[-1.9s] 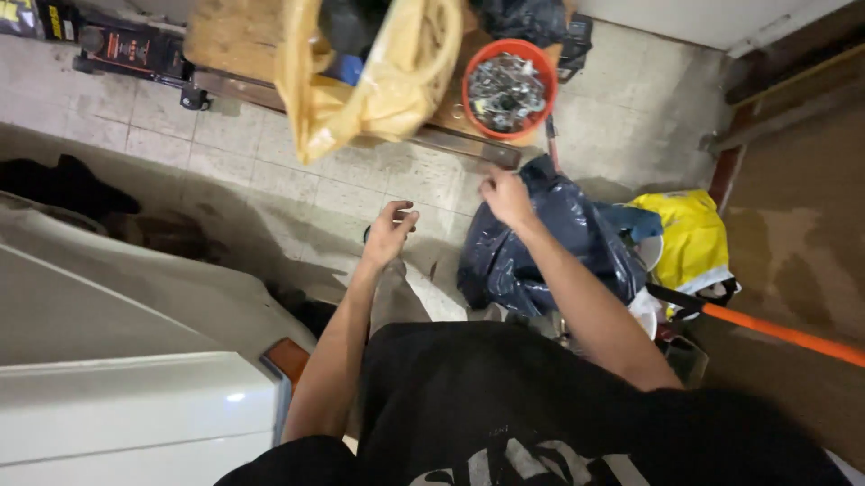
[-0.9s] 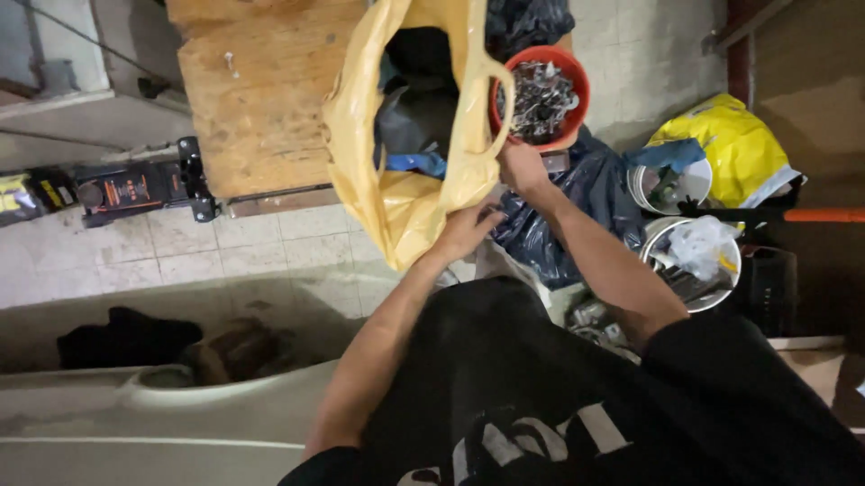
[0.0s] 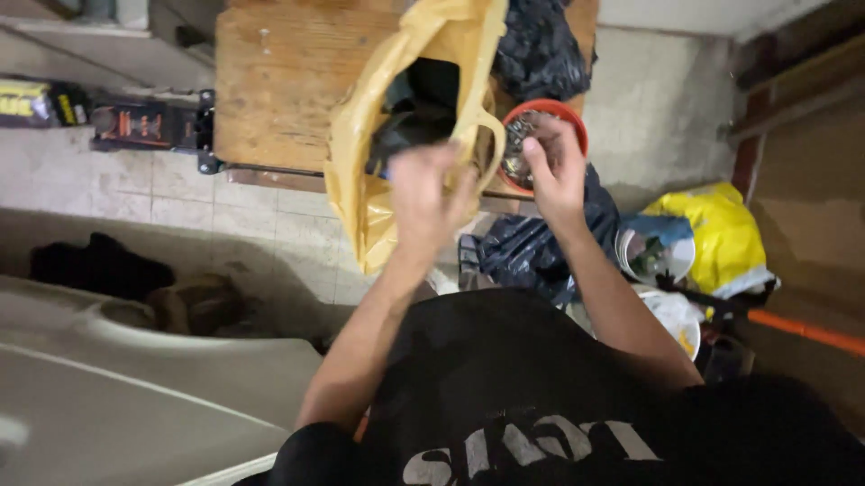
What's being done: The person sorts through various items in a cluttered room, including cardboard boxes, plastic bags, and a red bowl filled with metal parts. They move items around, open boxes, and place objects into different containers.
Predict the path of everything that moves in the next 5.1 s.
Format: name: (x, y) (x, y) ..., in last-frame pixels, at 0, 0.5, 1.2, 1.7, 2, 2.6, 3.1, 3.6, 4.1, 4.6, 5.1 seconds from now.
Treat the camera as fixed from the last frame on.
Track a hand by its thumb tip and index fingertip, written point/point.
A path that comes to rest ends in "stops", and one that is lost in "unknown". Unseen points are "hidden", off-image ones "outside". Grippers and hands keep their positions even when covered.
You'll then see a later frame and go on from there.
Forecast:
yellow plastic shopping bag: (412, 128) (378, 144) (234, 21) (223, 7) stops
black bag with white lettering: (409, 132) (409, 132) (409, 132) (302, 75) (235, 40) (393, 8) (454, 125) (595, 171) (628, 216) (636, 218) (605, 207)
light blue cloth: hidden outside outside outside (186, 14) outside (477, 142) (675, 206) (695, 291) (656, 245) (656, 245)
small blue and yellow box: hidden hidden hidden hidden hidden hidden hidden hidden (661, 191) (660, 201) (608, 195)
left hand: (476, 175)/(461, 153) (288, 117)/(289, 126) outside outside outside outside (413, 77)/(428, 79) (607, 129)/(586, 134) (665, 156)/(647, 186) (660, 180)/(639, 206) (601, 177)/(599, 196)
right hand: (531, 141)/(536, 120) (419, 111)/(420, 107) outside (238, 51)/(224, 14) (249, 31)/(217, 7) (296, 24)/(331, 40) (436, 157)/(460, 126) (745, 237)/(756, 231) (754, 302)/(766, 306) (651, 255)/(658, 252) (639, 227)/(645, 222)

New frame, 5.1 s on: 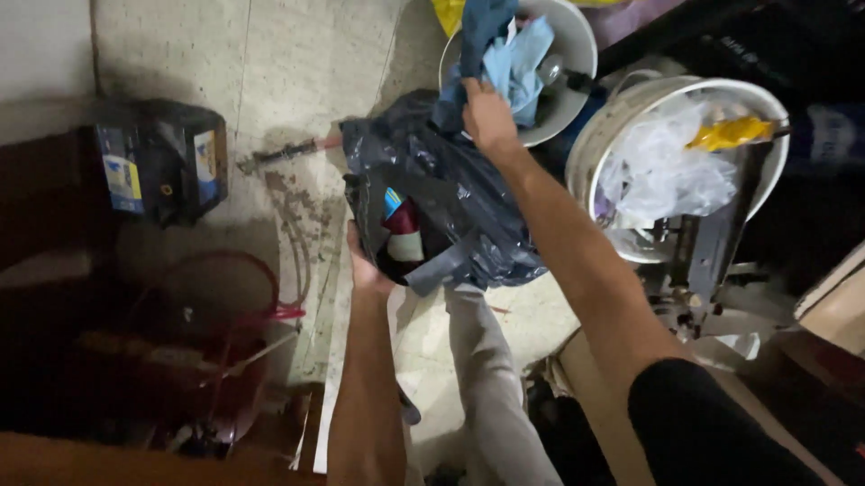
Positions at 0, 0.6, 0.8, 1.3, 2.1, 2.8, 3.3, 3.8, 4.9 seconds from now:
black bag with white lettering: (409, 227) (416, 229) (434, 226) (463, 274) outside outside outside outside outside
dark blue rag: (473, 57) (493, 77) (486, 77) (500, 81) stops
small blue and yellow box: (392, 203) (400, 198) (413, 192) hidden hidden outside outside outside outside
left hand: (352, 227)/(391, 212) (353, 209)/(394, 202) (375, 187)/(401, 186) (371, 248)/(361, 217) outside outside outside outside outside
right hand: (471, 109)/(466, 89) (507, 91)/(510, 66) (501, 102)/(498, 86) (506, 324)/(507, 269) outside outside outside outside outside

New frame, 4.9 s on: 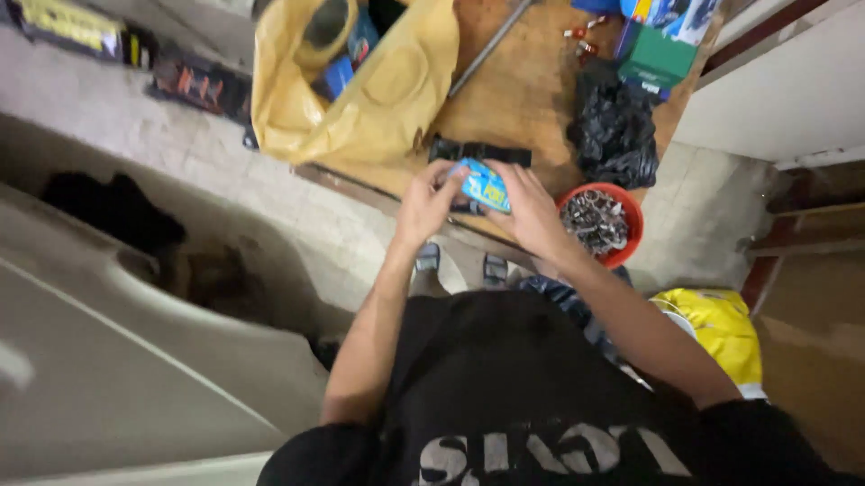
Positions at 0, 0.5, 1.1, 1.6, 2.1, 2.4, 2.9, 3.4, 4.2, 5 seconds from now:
small blue and yellow box: (484, 185) (507, 204) (496, 202) (489, 204) (498, 194) (496, 192) (494, 185) (497, 185) (496, 173) (251, 176)
left hand: (468, 172)/(471, 170) (474, 198)/(477, 182) (480, 207)/(476, 184) (469, 205)/(469, 189) (471, 207)/(472, 197) (472, 205)/(477, 186) (467, 198)/(472, 188) (482, 184)/(484, 169) (490, 168)/(489, 149) (222, 161)/(227, 155)
right hand: (481, 212)/(484, 160) (493, 226)/(495, 180) (484, 223)/(481, 178) (476, 226)/(473, 184) (491, 218)/(481, 173) (509, 214)/(502, 166) (499, 207)/(502, 167) (488, 205)/(493, 160) (485, 184)/(484, 130) (240, 202)/(207, 149)

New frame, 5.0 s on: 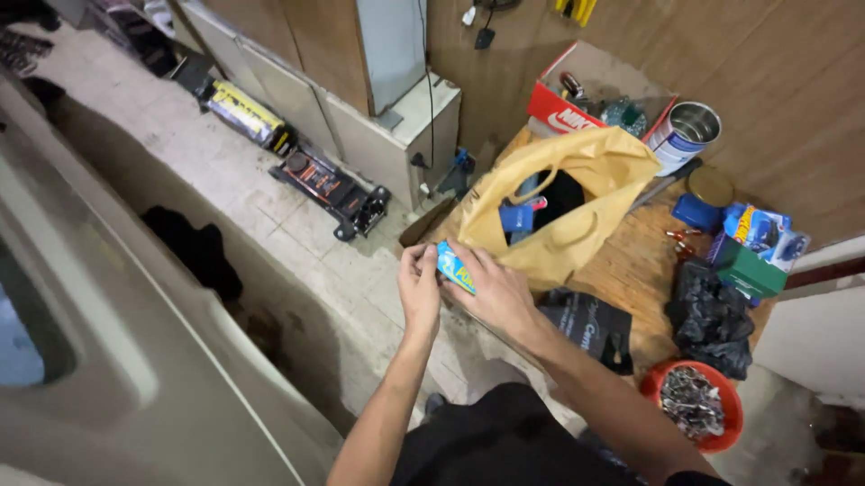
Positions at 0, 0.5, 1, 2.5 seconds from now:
small blue and yellow box: (456, 267) (411, 194) (385, 123) (266, 59)
left hand: (428, 250)/(429, 246) (395, 182)/(395, 186) (380, 116)/(378, 125) (266, 55)/(272, 59)
right hand: (449, 285)/(447, 239) (403, 205)/(404, 167) (371, 129)/(381, 100) (246, 71)/(280, 41)

